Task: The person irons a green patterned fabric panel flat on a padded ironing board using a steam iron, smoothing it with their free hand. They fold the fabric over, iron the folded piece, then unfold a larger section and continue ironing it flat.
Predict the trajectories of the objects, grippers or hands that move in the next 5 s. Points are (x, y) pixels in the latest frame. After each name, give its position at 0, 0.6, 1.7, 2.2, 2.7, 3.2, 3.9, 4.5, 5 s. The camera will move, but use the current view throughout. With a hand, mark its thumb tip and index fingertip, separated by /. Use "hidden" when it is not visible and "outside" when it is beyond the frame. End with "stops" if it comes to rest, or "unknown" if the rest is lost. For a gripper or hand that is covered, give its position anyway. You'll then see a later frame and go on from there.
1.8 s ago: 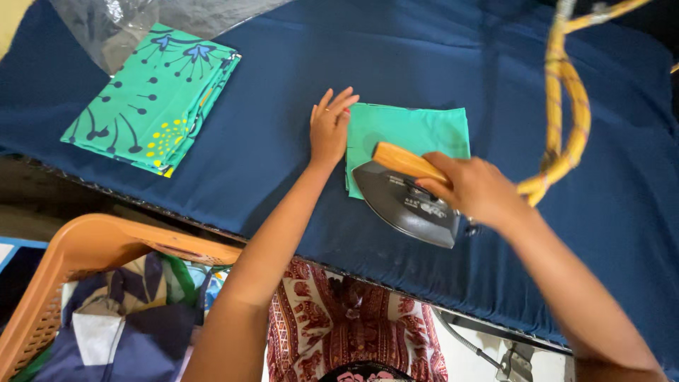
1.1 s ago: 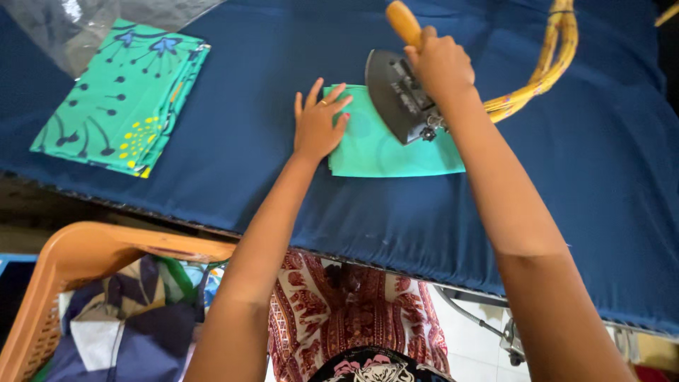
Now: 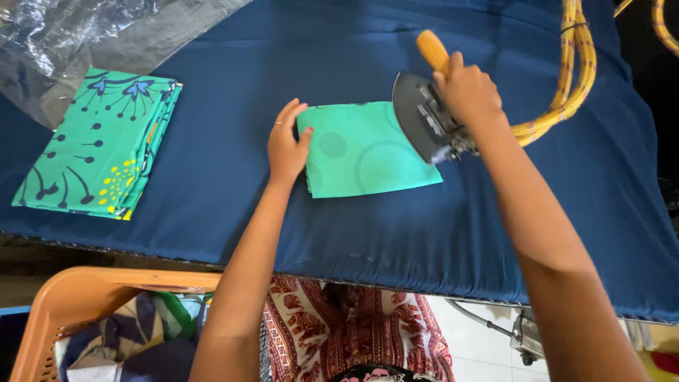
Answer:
steam iron with orange handle: (433, 109) (411, 170) (340, 163) (324, 121) (386, 197) (418, 103) (414, 174) (366, 144) (344, 158)
left hand: (311, 128)/(303, 104) (296, 118)/(285, 107) (266, 107)/(272, 97) (246, 103)/(255, 90) (283, 107)/(274, 91) (309, 134)/(307, 106) (297, 121)/(299, 99) (271, 99)/(272, 80) (265, 101)/(272, 86)
right hand: (433, 73)/(455, 65) (420, 149)/(428, 126) (353, 141)/(364, 113) (317, 82)/(339, 70) (395, 180)/(402, 147) (413, 65)/(438, 52) (420, 156)/(425, 128) (366, 118)/(374, 97) (352, 131)/(361, 101)

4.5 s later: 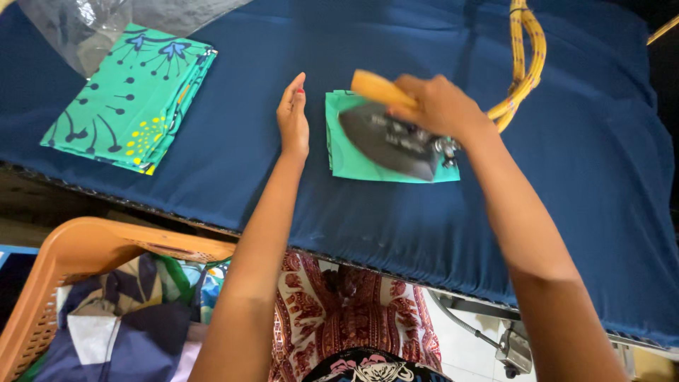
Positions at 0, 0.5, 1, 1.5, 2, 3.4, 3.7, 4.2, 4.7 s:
steam iron with orange handle: (393, 133) (371, 143) (365, 125) (413, 162) (450, 110) (520, 125) (520, 125) (520, 125) (510, 123)
green patterned cloth with spiral print: (390, 138) (390, 138) (390, 138) (390, 138) (390, 138) (387, 136) (387, 135) (423, 71) (399, 122)
left hand: (300, 81)/(303, 63) (295, 82)/(302, 69) (282, 77)/(291, 58) (342, 125)/(342, 99) (342, 125)/(343, 100) (338, 91)/(335, 84) (345, 96)/(337, 85) (341, 98)/(344, 86) (393, 127)/(404, 111)
right hand: (392, 111)/(402, 92) (376, 122)/(389, 93) (342, 93)/(359, 77) (413, 144)/(426, 116) (453, 80)/(478, 70) (430, 94)/(440, 89) (431, 105)/(433, 92) (494, 114)/(493, 101) (521, 95)/(545, 86)

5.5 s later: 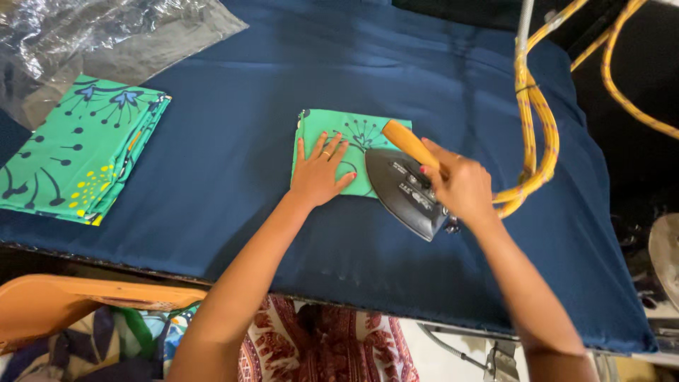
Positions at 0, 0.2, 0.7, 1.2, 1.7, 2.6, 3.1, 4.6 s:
steam iron with orange handle: (411, 186) (403, 170) (393, 149) (354, 147) (340, 143) (337, 133) (396, 155) hidden
green patterned cloth with spiral print: (352, 154) (352, 154) (352, 154) (352, 154) (352, 154) (352, 154) (352, 154) (261, 154)
left hand: (353, 174)/(345, 141) (329, 173)/(321, 136) (321, 171)/(309, 132) (320, 174)/(295, 122) (298, 142)/(273, 104) (309, 154)/(278, 113) (313, 171)/(310, 145) (231, 185)/(206, 171)
right hand: (427, 165)/(431, 137) (417, 153)/(425, 124) (406, 135)/(406, 111) (363, 127)/(372, 102) (353, 122)/(353, 99) (352, 100)/(351, 86) (421, 133)/(426, 124) (334, 126)/(327, 110)

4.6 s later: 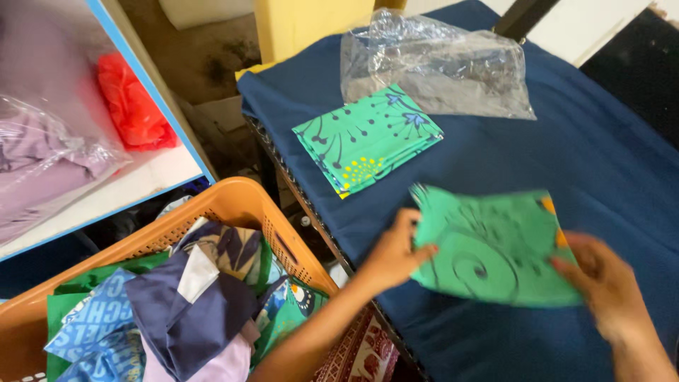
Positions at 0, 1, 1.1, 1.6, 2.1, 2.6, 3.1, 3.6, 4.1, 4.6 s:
green patterned cloth with spiral print: (490, 248) (369, 134) (369, 153) stops
green patterned cloth with butterfly print: (289, 316) (289, 316) (289, 316) (293, 316) (290, 322) (263, 324) (221, 332) outside outside outside
left hand: (435, 247)/(421, 218) (357, 172)/(332, 143) (358, 186)/(340, 160) (302, 315)/(289, 285) (308, 284)/(306, 271) (276, 294)/(265, 289) (287, 315)/(271, 307) (291, 297)/(285, 288) (184, 257)/(181, 234) (369, 140)/(353, 76)
right hand: (561, 265)/(563, 245) (425, 199)/(435, 170) (416, 220)/(422, 192) (317, 302)/(305, 293) (332, 307)/(322, 300) (309, 293)/(308, 281) (308, 277)/(315, 281) (334, 290)/(341, 274) (444, 286)/(441, 276) outside

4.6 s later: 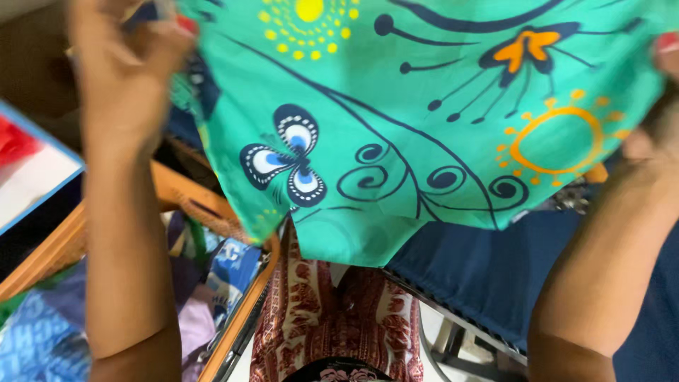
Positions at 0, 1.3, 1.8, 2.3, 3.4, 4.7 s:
green patterned cloth with butterfly print: (408, 117) (359, 179) (362, 154) (418, 121) (474, 124) (408, 178)
left hand: (185, 46)/outside (447, 192)/(453, 182) (349, 20)/(345, 25) outside (259, 92)/(264, 82) (507, 285)/(507, 239)
right hand: (593, 60)/(630, 6) (505, 172)/(520, 125) (459, 162)/(462, 143) (597, 143)/(591, 108) outside (591, 341)/(624, 338)

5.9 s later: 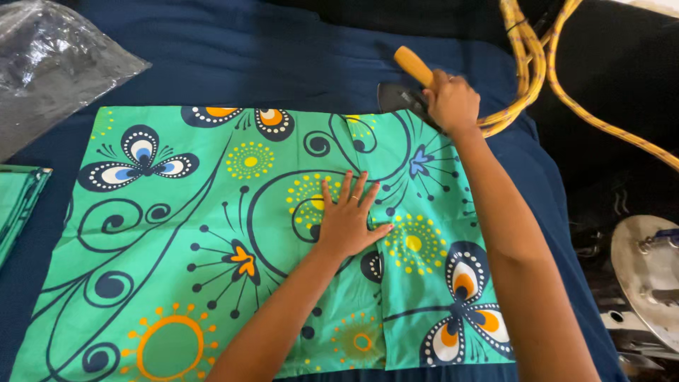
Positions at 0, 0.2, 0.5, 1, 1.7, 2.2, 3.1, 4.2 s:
green patterned cloth with butterfly print: (276, 239) (276, 239) (276, 237) (273, 237) (269, 231) (269, 231) (289, 228) (271, 245)
left hand: (391, 228)/(376, 181) (390, 231)/(374, 186) (391, 235)/(374, 189) (390, 225)/(378, 180) (356, 370)/(359, 334) (328, 364)/(336, 340) (114, 262)/(104, 239) (303, 167)/(278, 124)
right hand: (421, 88)/(432, 71) (425, 74)/(436, 47) (456, 118)/(471, 123) (444, 155)/(468, 130) (391, 291)/(406, 269) (402, 340)/(387, 295) (444, 283)/(463, 256) (371, 169)/(371, 137)

